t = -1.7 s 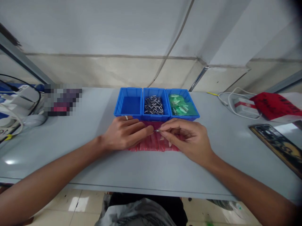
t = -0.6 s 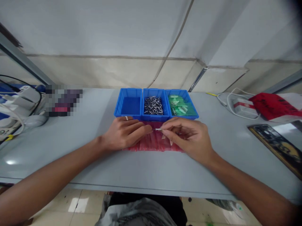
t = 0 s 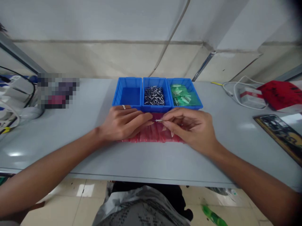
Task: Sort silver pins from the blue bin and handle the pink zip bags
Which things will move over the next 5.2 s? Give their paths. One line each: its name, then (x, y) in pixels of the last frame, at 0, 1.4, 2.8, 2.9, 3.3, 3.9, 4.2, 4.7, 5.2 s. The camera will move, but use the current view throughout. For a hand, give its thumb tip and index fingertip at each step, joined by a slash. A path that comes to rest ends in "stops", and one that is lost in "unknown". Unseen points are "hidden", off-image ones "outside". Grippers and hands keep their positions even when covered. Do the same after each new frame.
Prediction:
left hand: (149, 121)/(149, 120) (149, 123)/(136, 128) (151, 125)/(138, 129) (151, 125)/(138, 129) (151, 125)/(138, 129) (149, 124)/(147, 123) (154, 129)/(148, 124) (150, 124)/(149, 122) (151, 125)/(149, 124)
right hand: (164, 123)/(163, 122) (165, 125)/(159, 124) (165, 126)/(163, 127) (165, 126)/(163, 128) (166, 127)/(157, 130) (162, 127)/(156, 126) (164, 124)/(163, 126) stops

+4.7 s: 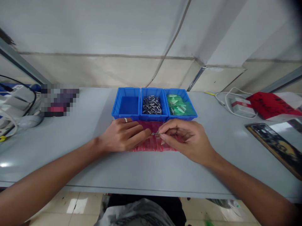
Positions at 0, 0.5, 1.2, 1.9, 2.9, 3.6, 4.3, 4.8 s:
left hand: (147, 133)/(147, 132) (148, 135)/(147, 133) (148, 136)/(147, 134) (148, 135)/(147, 132) (148, 133)/(137, 136) (147, 132)/(136, 137) stops
right hand: (162, 136)/(161, 135) (161, 137)/(160, 136) (160, 137)/(158, 136) (161, 137)/(160, 136) (159, 136)/(153, 136) (166, 132)/(161, 130) (166, 131)/(152, 122) (161, 132)/(153, 131)

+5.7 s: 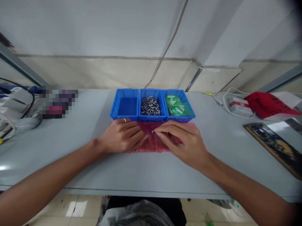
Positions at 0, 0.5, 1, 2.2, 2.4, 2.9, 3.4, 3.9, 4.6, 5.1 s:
left hand: (147, 135)/(138, 137) (145, 131)/(142, 131) (148, 134)/(144, 131) (146, 134)/(144, 132) (145, 133)/(145, 131) (146, 133)/(145, 131) (146, 133)/(144, 131) (146, 134)/(143, 131) (144, 133)/(135, 134) (143, 132)/(133, 135)
right hand: (160, 133)/(155, 133) (160, 132)/(159, 132) (160, 132)/(159, 133) (159, 134)/(157, 136) (159, 134)/(157, 135) (160, 132)/(158, 133) (161, 132)/(159, 133) (161, 132)/(160, 132) (166, 126)/(161, 111) (156, 138)/(149, 137)

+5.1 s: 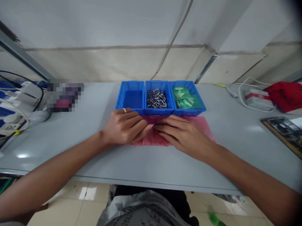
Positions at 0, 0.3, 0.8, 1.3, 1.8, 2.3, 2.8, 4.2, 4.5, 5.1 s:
left hand: (149, 125)/(139, 128) (149, 124)/(139, 128) (150, 124)/(142, 127) (154, 127)/(151, 125) (154, 127)/(150, 126) (154, 129)/(147, 129) (153, 127)/(149, 128) (153, 128)/(152, 125) stops
right hand: (163, 131)/(156, 130) (158, 138)/(155, 134) (163, 134)/(155, 137) (166, 128)/(160, 130) (166, 129)/(161, 129) (164, 130)/(160, 131) (163, 131)/(159, 131) (165, 130)/(161, 130) stops

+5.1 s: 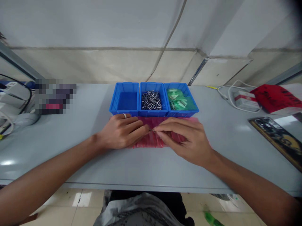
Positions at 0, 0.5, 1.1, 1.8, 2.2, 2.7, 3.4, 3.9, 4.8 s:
small silver pin: (151, 130) (151, 131) (152, 131) (152, 131) (153, 127) (176, 100) hidden hidden hidden
left hand: (147, 130)/(146, 129) (148, 131)/(146, 129) (147, 131)/(147, 130) (149, 131)/(146, 129) (146, 128)/(143, 127) (140, 117)/(146, 108) stops
right hand: (159, 132)/(155, 132) (159, 132)/(155, 134) (159, 132)/(155, 133) (159, 133)/(155, 132) (161, 127)/(159, 127) (178, 105)/(177, 98) (163, 124)/(154, 118) (162, 127)/(153, 123) (158, 134)/(151, 135)

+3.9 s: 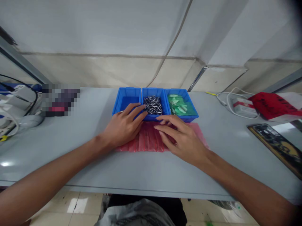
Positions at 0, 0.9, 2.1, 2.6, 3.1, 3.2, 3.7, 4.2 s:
left hand: (141, 121)/(147, 113) (139, 122)/(148, 113) (135, 110)/(142, 105) (142, 120)/(147, 114) (143, 120)/(146, 115) (143, 120)/(146, 115) (143, 121)/(147, 114) (147, 128)/(149, 125)
right hand: (162, 132)/(154, 128) (159, 138)/(152, 139) (177, 117)/(170, 116) (176, 134)/(166, 131) (169, 132)/(165, 134) (165, 133)/(160, 134) (161, 126)/(158, 126) (161, 130)/(160, 127)

